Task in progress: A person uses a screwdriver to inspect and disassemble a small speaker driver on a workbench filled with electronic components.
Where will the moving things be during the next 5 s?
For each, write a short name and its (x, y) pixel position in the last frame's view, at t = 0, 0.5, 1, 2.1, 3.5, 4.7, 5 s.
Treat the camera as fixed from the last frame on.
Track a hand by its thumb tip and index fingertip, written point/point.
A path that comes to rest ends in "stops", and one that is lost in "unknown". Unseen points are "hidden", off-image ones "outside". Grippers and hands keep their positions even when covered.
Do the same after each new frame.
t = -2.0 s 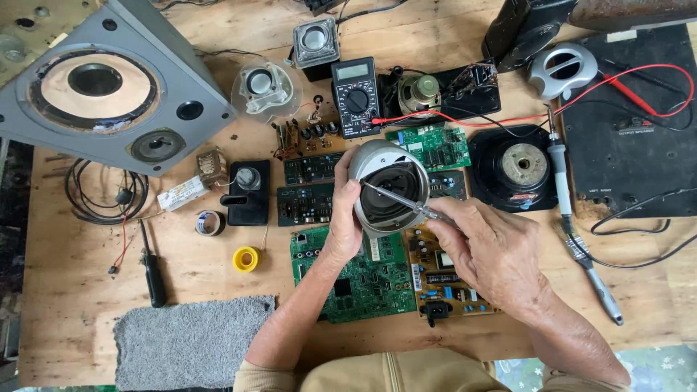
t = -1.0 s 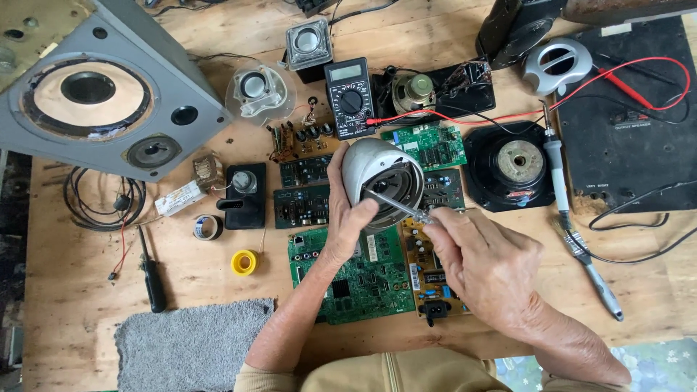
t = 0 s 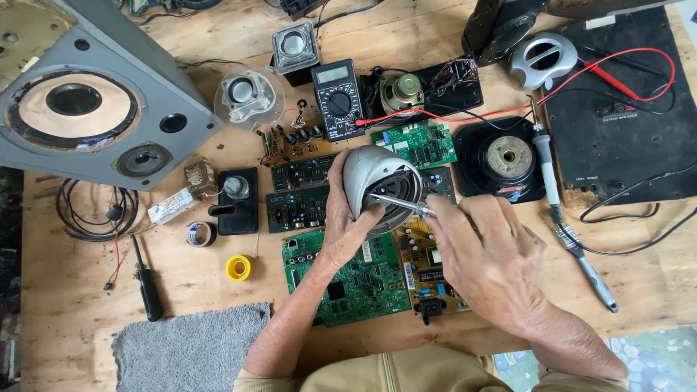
silver egg-shaped speaker: (381, 189) (373, 186) (377, 187) (377, 188) (383, 192) (390, 199) (395, 202)
clear-handled screwdriver: (423, 209) (416, 214) (414, 223) (416, 214) (420, 204) (385, 206) (389, 211)
left hand: (379, 208)/(348, 152) (374, 202)/(337, 148) (376, 205)/(342, 149) (375, 205)/(342, 151) (381, 210)/(350, 157) (397, 219)/(369, 166) (404, 218)/(375, 168)
right hand: (433, 211)/(433, 201) (416, 220)/(438, 221) (415, 228)/(433, 227) (409, 220)/(430, 209) (412, 205)/(432, 199) (387, 201)/(380, 184) (392, 208)/(390, 195)

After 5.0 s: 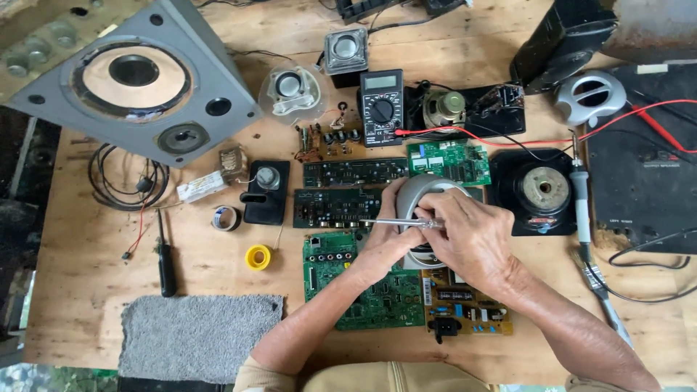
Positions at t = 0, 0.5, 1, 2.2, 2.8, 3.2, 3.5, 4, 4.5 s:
clear-handled screwdriver: (419, 223) (431, 216) (435, 220) (428, 219) (421, 217) (420, 218) (424, 217) (425, 215) (416, 213)
right hand: (422, 221)/(423, 208) (439, 210)/(435, 205) (429, 207)/(427, 204) stops

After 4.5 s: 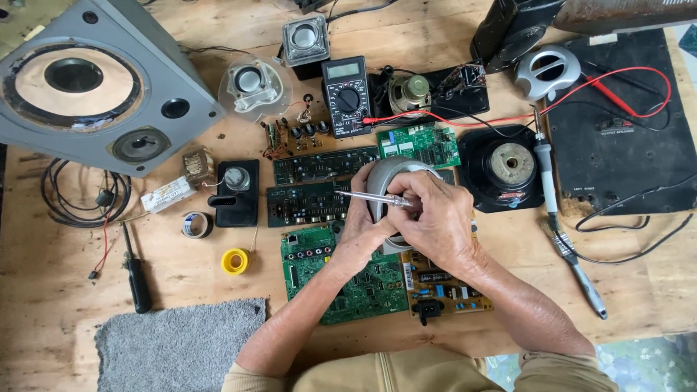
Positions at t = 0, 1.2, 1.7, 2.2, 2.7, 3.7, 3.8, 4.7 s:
silver egg-shaped speaker: (401, 198) (383, 186) stops
clear-handled screwdriver: (387, 199) (373, 195) (364, 193) (365, 193) (357, 190) stops
left hand: (414, 215)/(378, 162) (399, 206)/(355, 154) (400, 204)/(354, 153) (397, 202)/(352, 153) (395, 202)/(352, 153) (390, 199)/(349, 150) stops
right hand: (395, 195)/(392, 190) (378, 190)/(377, 182) (378, 190)/(369, 181) (377, 188)/(373, 182) (370, 194)/(365, 181) (377, 190)/(368, 177) stops

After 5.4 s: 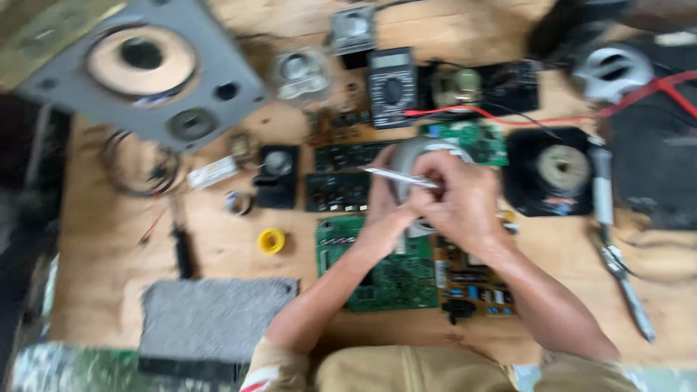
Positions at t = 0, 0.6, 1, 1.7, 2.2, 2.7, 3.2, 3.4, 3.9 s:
silver egg-shaped speaker: (427, 180) (421, 184) (410, 185) (392, 176) (405, 178) (412, 176) (398, 166) stops
clear-handled screwdriver: (414, 180) (559, 194) (571, 250) (632, 259) (582, 273) (619, 264) (557, 185) (547, 176) (566, 172)
left hand: (431, 195)/(394, 144) (425, 200)/(391, 147) (415, 197)/(381, 149) (391, 189)/(367, 148) (407, 191)/(379, 147) (405, 190)/(385, 133) (386, 168)/(373, 134) (361, 155)/(371, 134) (359, 153)/(361, 125)
right hand: (417, 183)/(415, 174) (553, 198)/(560, 197) (569, 252)/(577, 248) (632, 270)/(638, 261) (585, 284)/(586, 280) (608, 283)/(612, 276) (585, 213)/(601, 196) (580, 223)/(564, 182) (577, 175)/(592, 163)

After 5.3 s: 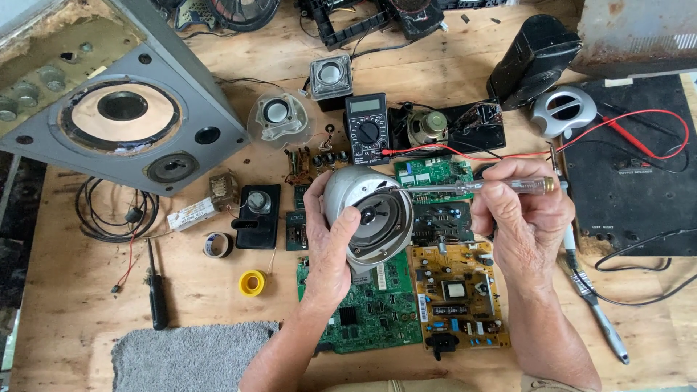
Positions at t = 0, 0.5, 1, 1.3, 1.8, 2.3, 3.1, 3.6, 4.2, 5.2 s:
silver egg-shaped speaker: (368, 213) (366, 213) (366, 213) (366, 212) (363, 211) (353, 207) (352, 207) (354, 208) (356, 208) (360, 208)
clear-handled screwdriver: (482, 187) (477, 197) (469, 206) (455, 222) (446, 228) (440, 220) (446, 212) (444, 213) stops
left hand: (350, 214)/(330, 176) (350, 214)/(328, 176) (362, 215)/(328, 174) (360, 214)/(330, 173) (356, 211)/(326, 171) (343, 209)/(313, 173) (348, 215)/(310, 172) (349, 216)/(311, 175) (351, 214)/(313, 175) (351, 211)/(318, 175)
right hand: (493, 181)/(494, 177) (477, 194)/(486, 187) (469, 204)/(490, 199) (451, 237)/(456, 231) (449, 252)/(445, 238) (440, 235)/(450, 218) (448, 213)/(454, 203) (439, 218)/(453, 208) (436, 210)/(451, 202) (432, 207)/(442, 204)

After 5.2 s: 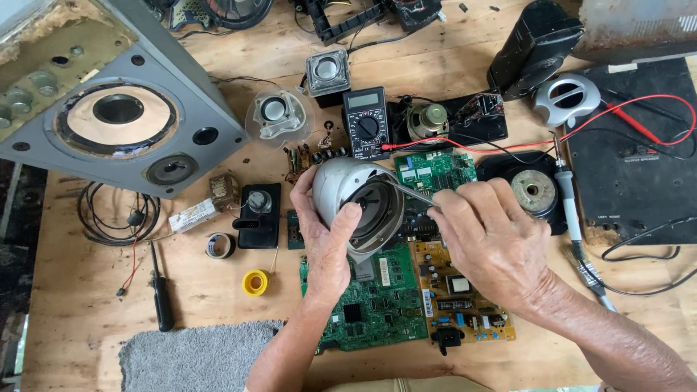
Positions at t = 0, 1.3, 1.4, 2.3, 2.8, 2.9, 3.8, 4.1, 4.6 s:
silver egg-shaped speaker: (359, 205) (362, 207) (362, 206) (364, 228) (361, 245) stops
clear-handled screwdriver: (441, 205) (443, 206) (444, 206) (442, 220) (432, 237) (430, 238) (429, 242) (431, 240) (435, 236)
left hand: (350, 208)/(317, 172) (351, 212)/(319, 173) (353, 212)/(320, 174) (359, 238)/(322, 199) (359, 254)/(316, 214) (360, 256)/(315, 215) (356, 252)/(316, 216) stops
right hand: (432, 202)/(443, 199) (438, 208)/(446, 194) (438, 206)/(452, 201) (445, 224)/(441, 215) (437, 242)/(432, 227) (434, 244)/(427, 229) (417, 247)/(420, 234) (431, 240)/(433, 238) (434, 235)/(434, 233)

